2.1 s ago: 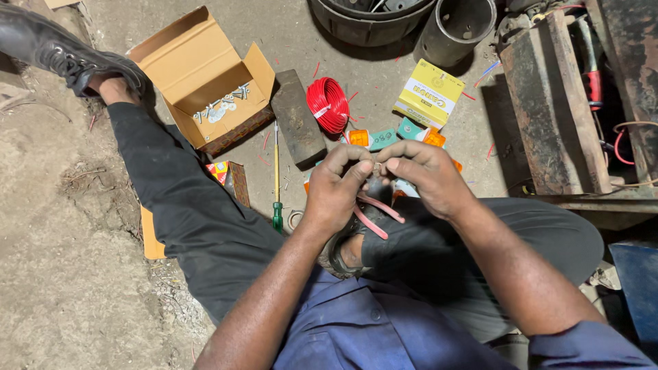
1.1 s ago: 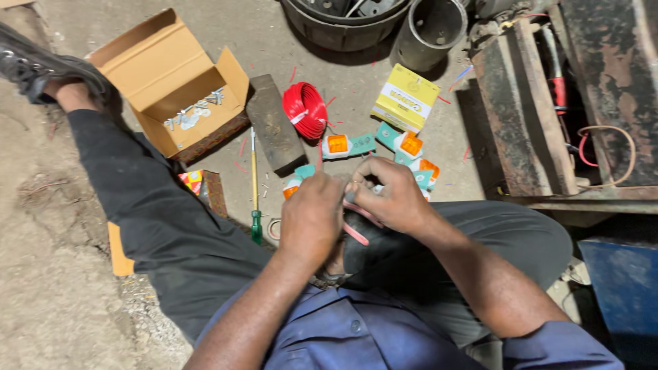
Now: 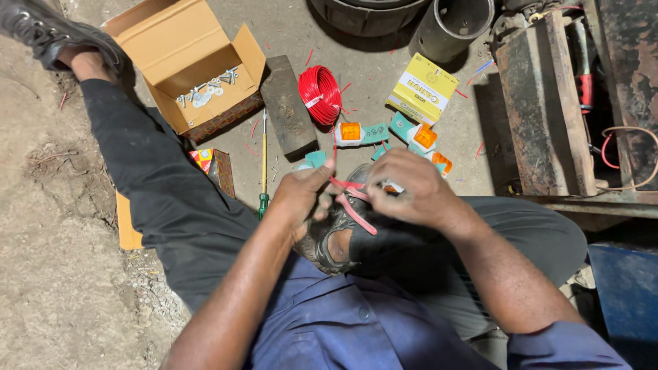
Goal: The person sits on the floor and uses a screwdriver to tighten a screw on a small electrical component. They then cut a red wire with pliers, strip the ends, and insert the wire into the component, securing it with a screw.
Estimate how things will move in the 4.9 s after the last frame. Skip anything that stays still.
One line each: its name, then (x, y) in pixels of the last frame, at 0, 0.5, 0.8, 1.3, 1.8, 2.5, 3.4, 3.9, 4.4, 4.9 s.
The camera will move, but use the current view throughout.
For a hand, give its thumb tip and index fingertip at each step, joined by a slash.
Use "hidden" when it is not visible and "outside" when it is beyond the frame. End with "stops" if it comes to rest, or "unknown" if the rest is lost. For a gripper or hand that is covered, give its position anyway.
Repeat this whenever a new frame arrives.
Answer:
pink-handled pliers: (350, 198) (350, 198) (341, 193) (342, 185) (344, 199) (335, 193) (337, 186) (338, 181) (339, 179) (343, 176)
length of red wire: (334, 162) (303, 167) (299, 164) (293, 160) (300, 167) (312, 166) (314, 158) stops
left hand: (326, 163)/(333, 183) (304, 169)/(311, 172) (298, 169)/(305, 173) (294, 164)/(305, 166) (298, 166)/(308, 169) (311, 171)/(314, 177) (311, 162)/(316, 168) (312, 159)/(319, 163) stops

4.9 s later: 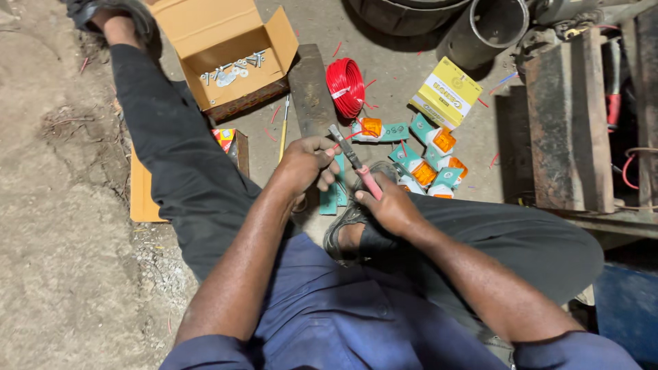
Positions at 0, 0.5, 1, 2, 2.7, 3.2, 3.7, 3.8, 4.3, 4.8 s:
pink-handled pliers: (362, 171) (352, 183) (418, 143) (361, 169) (362, 165) (363, 162) (359, 165) (353, 173) (372, 158) (375, 176)
length of red wire: (333, 147) (336, 150) (338, 154) (332, 158) (329, 157) (330, 157) (323, 161) (322, 159) (323, 160) (295, 154)
amber indicator lamp on teal bracket: (331, 185) (331, 185) (331, 185) (331, 185) (331, 185) (331, 185) (331, 185) (331, 185) (331, 185) (328, 172)
left hand: (333, 150)/(339, 154) (319, 145)/(321, 156) (318, 142)/(325, 138) (335, 147)/(338, 152) (334, 147)/(336, 151) (334, 141)/(338, 149) (330, 140)/(329, 152) (328, 139)/(324, 149) (322, 141)/(320, 154) (340, 173)/(311, 169)
right hand: (357, 195)/(367, 179) (358, 205)/(350, 181) (395, 169)/(390, 164) (383, 201)/(375, 185) (383, 199)/(379, 185) (386, 190)/(381, 178) (381, 197)/(369, 183) (374, 214)/(358, 205) (391, 197)/(376, 175) (389, 194)/(394, 183)

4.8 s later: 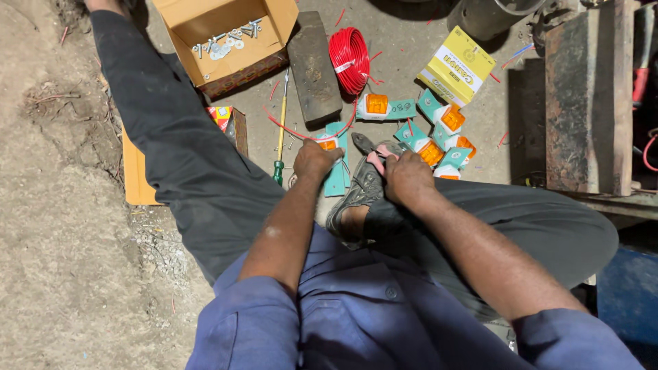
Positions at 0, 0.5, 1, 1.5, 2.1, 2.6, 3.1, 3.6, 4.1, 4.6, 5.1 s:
pink-handled pliers: (378, 155) (362, 143) (380, 153) (380, 153) (364, 149) (363, 150) (353, 157) (351, 156) (341, 164) (351, 165) (359, 150)
left hand: (343, 152)/(312, 148) (312, 132)/(317, 138) (303, 150)/(297, 140) (327, 156)/(323, 150) (326, 144)/(320, 144) (330, 141)/(329, 138) (331, 139)/(334, 138) (333, 141)/(335, 142) (319, 134)/(323, 143) (323, 137)/(323, 133) (329, 136)/(329, 134)
right hand: (392, 174)/(397, 162) (360, 159)/(361, 141) (330, 163)/(330, 141) (341, 157)/(341, 142) (373, 161)/(381, 159) (377, 184)/(369, 179) (374, 184)/(369, 167) (373, 179)/(370, 165) (354, 189)/(342, 183) (361, 192)/(349, 189) (379, 180)/(373, 168)

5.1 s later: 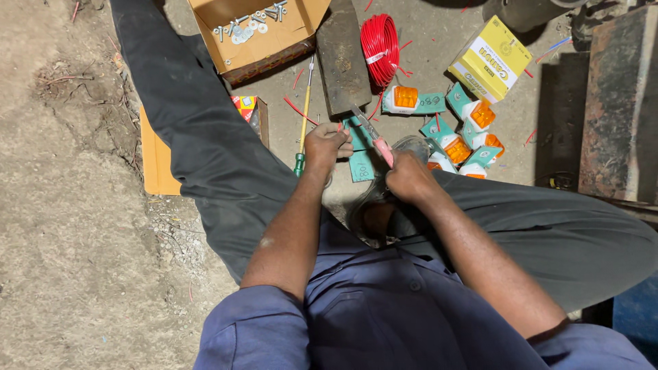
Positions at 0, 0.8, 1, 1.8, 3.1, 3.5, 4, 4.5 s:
pink-handled pliers: (378, 143) (369, 148) (366, 149) (361, 159) (396, 151) stops
amber indicator lamp on teal bracket: (354, 138) (347, 140) (347, 141) (351, 150) (352, 146) (335, 144) (338, 138) (336, 133)
left hand: (348, 126)/(347, 124) (350, 130)/(352, 127) (349, 133)/(349, 131) (335, 129)/(335, 138) (345, 132)/(341, 127) (326, 128)/(323, 128) (333, 141)/(333, 139) (334, 152)/(338, 146)
right hand: (397, 174)/(390, 161) (389, 170)/(386, 162) (388, 172)/(384, 165) (369, 183)/(349, 172) (371, 154)/(374, 138) (337, 133)/(337, 135) (344, 126)/(344, 127) (336, 141)/(327, 146)

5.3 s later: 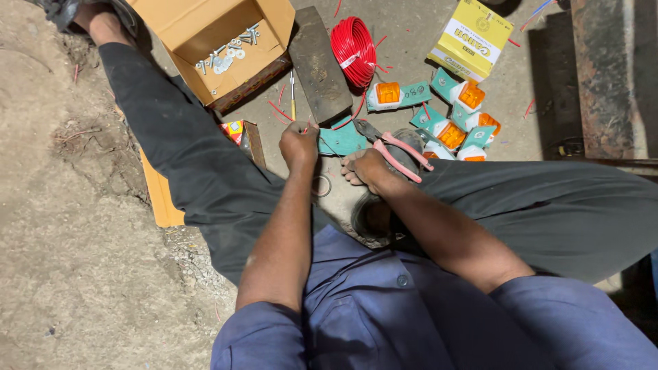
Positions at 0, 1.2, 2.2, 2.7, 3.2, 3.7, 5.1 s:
left hand: (317, 121)/(310, 125) (343, 156)/(342, 155) (349, 152)/(352, 152) (348, 151)/(352, 154) (345, 150)/(350, 152) (346, 148)/(349, 149) (344, 149)/(350, 140)
right hand: (341, 161)/(339, 161) (344, 156)/(340, 158) (356, 150)/(350, 151) (350, 154)/(351, 157) (347, 161)/(344, 153) (346, 147)/(344, 157) (345, 159)/(346, 150)

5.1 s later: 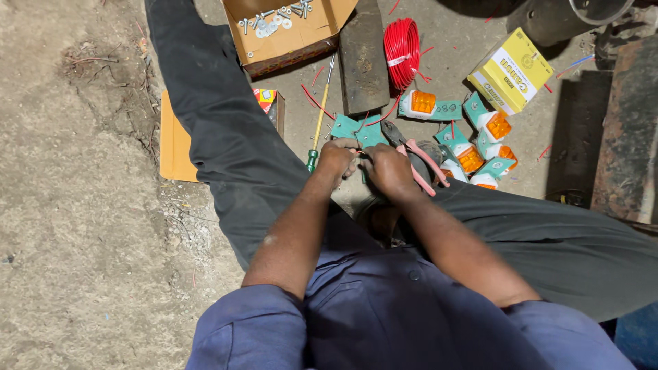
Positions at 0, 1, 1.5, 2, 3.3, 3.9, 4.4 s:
thin electrical tape roll: hidden hidden hidden (330, 181) (353, 159) stops
left hand: (357, 148)/(365, 141) (361, 148)/(356, 145) (359, 162)/(360, 168) (341, 171)/(322, 155) (365, 170)/(361, 145) (361, 165)/(351, 149) (364, 158)/(358, 148)
right hand: (359, 158)/(361, 150) (352, 141)/(348, 145) (353, 139)/(352, 148) (355, 142)/(359, 151) (355, 151)/(354, 150) (361, 149)/(364, 157) (363, 145)/(364, 146)

